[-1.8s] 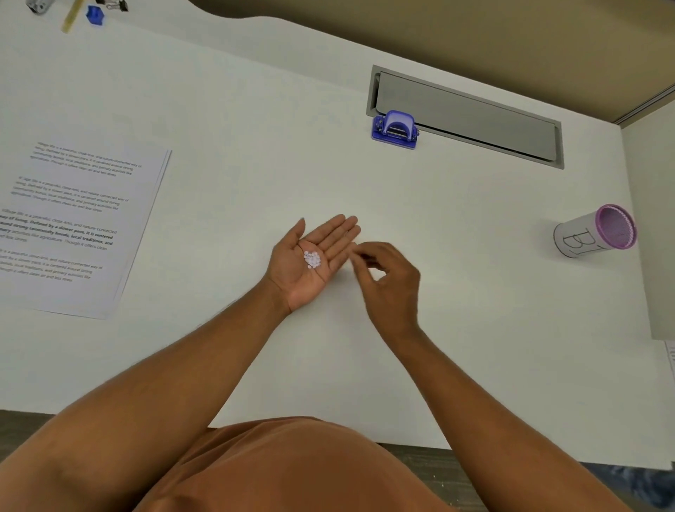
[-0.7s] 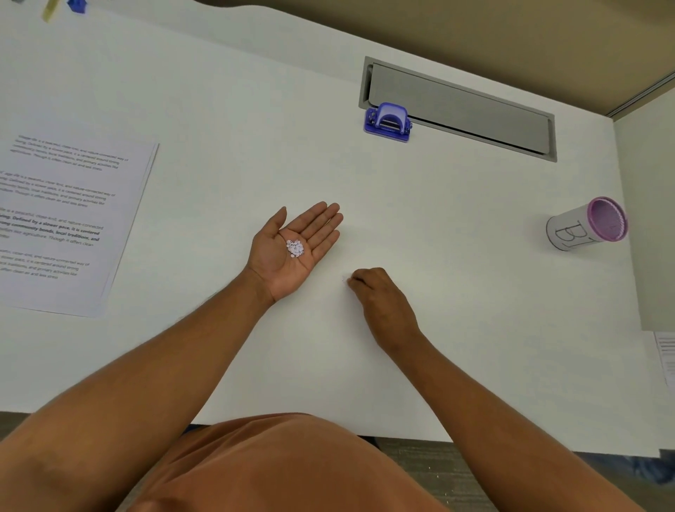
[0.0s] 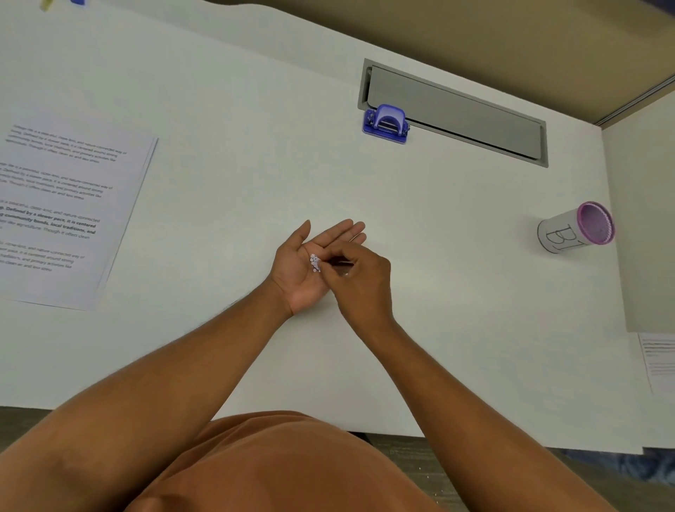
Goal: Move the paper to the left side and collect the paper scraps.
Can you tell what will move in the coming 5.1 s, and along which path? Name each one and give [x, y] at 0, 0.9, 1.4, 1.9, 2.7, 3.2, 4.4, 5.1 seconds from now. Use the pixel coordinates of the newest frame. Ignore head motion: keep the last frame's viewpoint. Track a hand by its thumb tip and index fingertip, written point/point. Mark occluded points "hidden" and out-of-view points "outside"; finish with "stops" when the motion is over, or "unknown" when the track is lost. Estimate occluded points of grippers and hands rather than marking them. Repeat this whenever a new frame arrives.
pile of small white paper scraps: [314, 263] [281, 238] [286, 242] [295, 250] [319, 276] [301, 251] [295, 261] [310, 275]
left hand: [316, 225]/[353, 229] [280, 201]/[316, 202] [286, 205]/[323, 207] [295, 212]/[331, 216] [323, 238]/[359, 245] [300, 214]/[337, 216] [295, 224]/[331, 228] [312, 238]/[348, 244]
right hand: [324, 262]/[322, 255] [367, 299]/[374, 281] [374, 275]/[365, 269] [355, 295]/[345, 282] [326, 273]/[325, 266] [384, 267]/[375, 252] [355, 295]/[350, 292] [331, 269]/[323, 261]

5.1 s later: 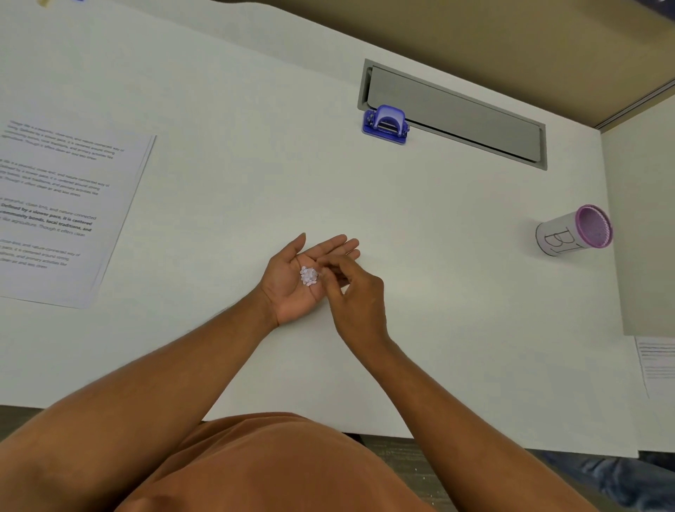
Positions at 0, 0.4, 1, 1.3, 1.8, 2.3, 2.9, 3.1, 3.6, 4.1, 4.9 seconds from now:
pile of small white paper scraps: [308, 276] [275, 245] [278, 249] [279, 253] [310, 253] [296, 250] [258, 230] [267, 229] [281, 236] [294, 246] [285, 239]
left hand: [311, 238]/[346, 244] [273, 209]/[310, 210] [275, 214]/[311, 214] [276, 218]/[311, 217] [308, 214]/[346, 213] [288, 215]/[325, 207] [253, 193]/[289, 189] [267, 193]/[303, 194] [287, 203]/[320, 211] [299, 212]/[335, 221] [289, 203]/[326, 211]
right hand: [328, 270]/[321, 262] [358, 282]/[357, 276] [344, 280]/[342, 276] [347, 273]/[346, 278] [332, 253]/[321, 256] [362, 249]/[356, 247] [343, 275]/[344, 272] [344, 274]/[340, 276] [346, 275]/[338, 276] [302, 251]/[301, 246] [347, 239]/[340, 228]

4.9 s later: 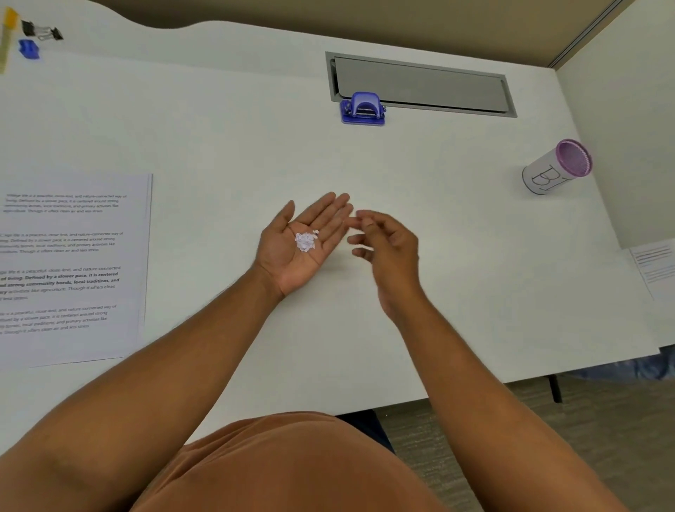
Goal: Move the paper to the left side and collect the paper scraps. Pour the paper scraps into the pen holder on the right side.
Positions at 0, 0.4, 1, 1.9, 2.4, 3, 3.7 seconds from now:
pile of small white paper scraps: [306, 241] [240, 212] [388, 204] [585, 129] [585, 162] stops
left hand: [301, 206]/[337, 205] [230, 183]/[266, 174] [382, 171]/[411, 163] [584, 90]/[601, 103] [591, 96]/[600, 105] [597, 91]/[601, 100] [597, 86]/[600, 90]
right hand: [367, 224]/[358, 216] [419, 236]/[412, 230] [456, 215]/[449, 207] [621, 146]/[610, 135] [586, 158]/[585, 134] [581, 160]/[590, 137] [584, 159]/[582, 147]

